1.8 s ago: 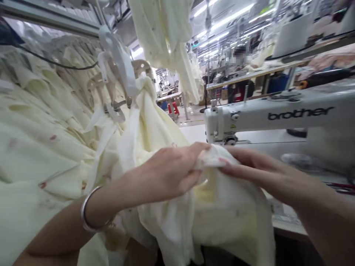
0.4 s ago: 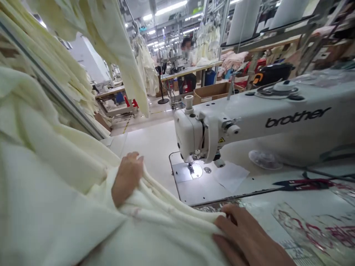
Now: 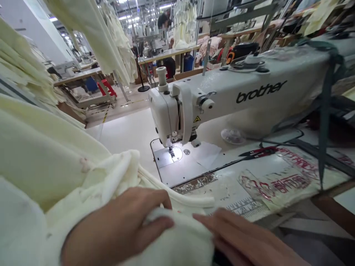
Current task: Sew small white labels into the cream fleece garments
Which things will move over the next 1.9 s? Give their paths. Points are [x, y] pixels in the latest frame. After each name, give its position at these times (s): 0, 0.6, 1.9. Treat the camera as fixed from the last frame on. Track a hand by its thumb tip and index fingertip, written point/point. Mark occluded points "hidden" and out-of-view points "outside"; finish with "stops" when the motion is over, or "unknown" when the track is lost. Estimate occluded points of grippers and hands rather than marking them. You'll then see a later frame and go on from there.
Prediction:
cream fleece garment: [94, 192] [97, 202] [103, 194]
left hand: [169, 218]/[171, 213] [190, 203]/[185, 198] [192, 195]/[190, 194]
right hand: [214, 228]/[195, 217] [203, 198]/[203, 199] [204, 196]/[202, 196]

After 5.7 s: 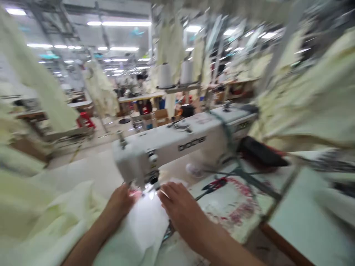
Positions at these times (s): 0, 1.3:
cream fleece garment: [83, 218] [43, 236]
left hand: [146, 186]/[143, 191] [135, 196]/[135, 194]
right hand: [162, 204]/[156, 200] [153, 219]/[145, 229]

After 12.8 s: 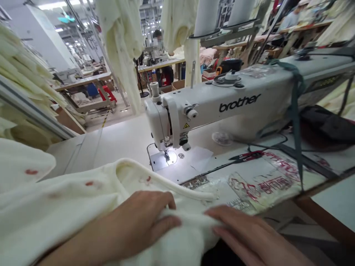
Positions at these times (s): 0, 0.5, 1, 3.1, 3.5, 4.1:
cream fleece garment: [100, 199] [105, 205] [107, 197] [102, 182] [102, 182] [99, 183]
left hand: [173, 217]/[170, 213] [195, 204]/[190, 193] [189, 190]/[184, 191] [164, 159]/[158, 161] unknown
right hand: [215, 220]/[205, 213] [214, 194]/[209, 193] [199, 189]/[199, 187] unknown

